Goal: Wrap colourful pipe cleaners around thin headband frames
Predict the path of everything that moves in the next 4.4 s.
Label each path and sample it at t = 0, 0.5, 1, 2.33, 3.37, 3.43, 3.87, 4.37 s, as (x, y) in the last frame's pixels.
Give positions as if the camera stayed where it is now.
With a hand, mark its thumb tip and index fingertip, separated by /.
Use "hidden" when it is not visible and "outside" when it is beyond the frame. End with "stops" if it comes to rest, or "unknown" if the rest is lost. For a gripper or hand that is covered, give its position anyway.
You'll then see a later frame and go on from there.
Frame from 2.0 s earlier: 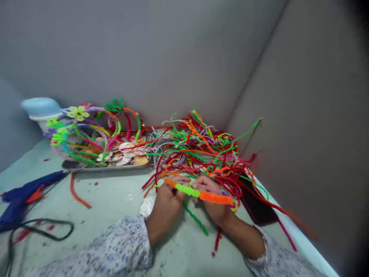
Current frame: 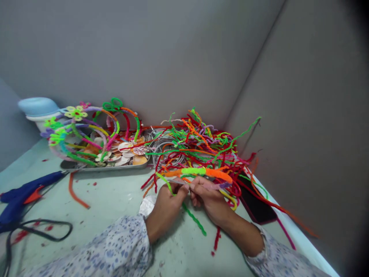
multicoloured wrapped headband: (208, 172) (192, 202) (202, 189) (212, 160) (187, 197) (185, 200) (187, 204) (183, 215)
lime green pipe cleaner: (166, 182) (163, 179) (167, 186) (180, 173) (173, 178) (173, 178) (174, 180) (174, 174)

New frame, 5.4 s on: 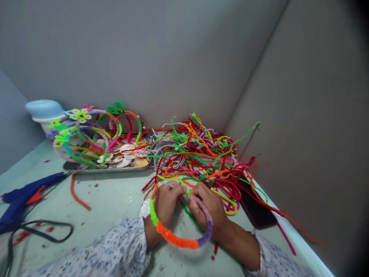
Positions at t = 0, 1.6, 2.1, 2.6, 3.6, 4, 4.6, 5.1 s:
multicoloured wrapped headband: (173, 239) (192, 210) (197, 206) (191, 217) (188, 221) (186, 223) (207, 198) (219, 174)
lime green pipe cleaner: (178, 179) (179, 173) (177, 175) (174, 178) (171, 180) (188, 186) (174, 174) (167, 187)
left hand: (185, 187)/(182, 197) (188, 186)/(185, 182) (189, 185)/(189, 181) (187, 184)/(188, 184) (188, 184)/(190, 187) (187, 184)/(188, 188) (194, 193)/(194, 195) (190, 186)/(191, 194)
right hand: (191, 196)/(190, 200) (193, 186)/(194, 192) (192, 187)/(194, 193) (193, 188)/(193, 192) (193, 189)/(192, 192) (193, 189)/(193, 193) (201, 180)/(201, 186) (193, 185)/(194, 194)

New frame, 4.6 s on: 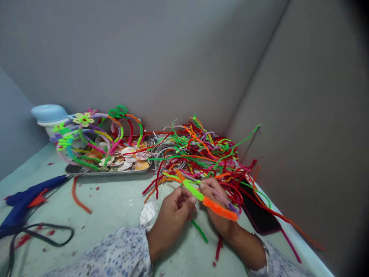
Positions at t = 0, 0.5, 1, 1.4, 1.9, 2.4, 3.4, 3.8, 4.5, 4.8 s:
multicoloured wrapped headband: (208, 202) (219, 178) (195, 201) (199, 199) (196, 191) (196, 195) (196, 194) (198, 193) (193, 193) (183, 217)
lime green pipe cleaner: (174, 178) (167, 191) (162, 190) (165, 193) (167, 192) (168, 193) (167, 193) (167, 193) (166, 191) (172, 185)
left hand: (195, 197)/(194, 199) (190, 190)/(191, 199) (186, 195)/(185, 204) (187, 193)/(184, 204) (187, 194)/(185, 203) (186, 194)/(187, 203) (186, 193)/(188, 203) (187, 193)/(188, 204) (187, 194)/(187, 202) (187, 192)/(185, 204)
right hand: (201, 184)/(202, 190) (194, 189)/(195, 198) (192, 194)/(194, 200) (193, 193)/(196, 199) (193, 196)/(195, 200) stops

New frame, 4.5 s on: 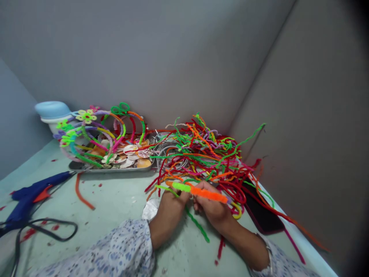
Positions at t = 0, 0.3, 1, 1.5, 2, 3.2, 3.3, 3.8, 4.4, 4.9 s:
multicoloured wrapped headband: (196, 192) (186, 215) (215, 173) (215, 170) (213, 166) (180, 224) (180, 223) (183, 226) (175, 237) (180, 230)
lime green pipe cleaner: (169, 189) (175, 183) (180, 178) (180, 181) (181, 179) (177, 182) (177, 182) (178, 175) (181, 178) (181, 176)
left hand: (190, 192)/(190, 200) (190, 190)/(188, 203) (195, 192)/(197, 191) (194, 189)/(196, 190) (192, 191)/(195, 191) (191, 189)/(190, 194) (191, 189)/(189, 196) (190, 188)/(189, 194) stops
right hand: (195, 195)/(196, 197) (196, 195)/(196, 197) (199, 186)/(199, 194) (197, 187)/(197, 195) (197, 190)/(197, 196) (195, 194)/(193, 195) (194, 194)/(193, 195) (195, 193)/(194, 196) (194, 198)/(191, 198) (195, 194)/(194, 196)

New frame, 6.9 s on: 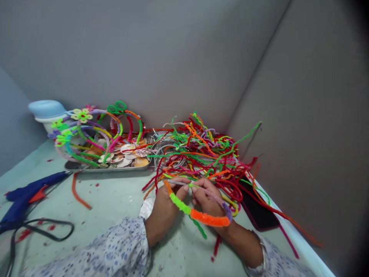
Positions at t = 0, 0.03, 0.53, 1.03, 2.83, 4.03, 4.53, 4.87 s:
multicoloured wrapped headband: (196, 215) (196, 216) (194, 226) (193, 228) (209, 179) (189, 224) (186, 220) (183, 220)
lime green pipe cleaner: (191, 185) (191, 185) (192, 186) (192, 185) (165, 199) (166, 196) stops
left hand: (189, 185)/(189, 182) (188, 185)/(189, 182) (187, 187)/(189, 183) (188, 187)/(191, 183) (189, 185)/(190, 198) stops
right hand: (193, 187)/(193, 191) (193, 187)/(193, 190) (194, 188)/(194, 190) (194, 188)/(194, 190) (191, 187)/(191, 198) (192, 190)/(191, 193) stops

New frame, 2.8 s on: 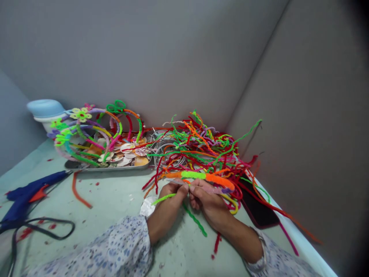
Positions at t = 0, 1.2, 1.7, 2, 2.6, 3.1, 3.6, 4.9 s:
multicoloured wrapped headband: (209, 178) (189, 223) (186, 218) (184, 218) (208, 189) (217, 171) (221, 173) (210, 174)
lime green pipe cleaner: (165, 198) (166, 195) (168, 194) (168, 194) (175, 189) (182, 185) (184, 190) (188, 179)
left hand: (189, 184)/(190, 196) (189, 184)/(188, 198) (190, 188)/(192, 199) (189, 187)/(190, 199) (190, 188)/(192, 187) (189, 188)/(195, 187) (191, 189)/(195, 186) (190, 185)/(194, 183)
right hand: (191, 186)/(191, 197) (192, 189)/(192, 192) (192, 191)/(191, 192) (192, 191)/(192, 193) (195, 184)/(195, 189) (196, 184)/(197, 191) (197, 186)/(198, 191) (193, 185)/(193, 192)

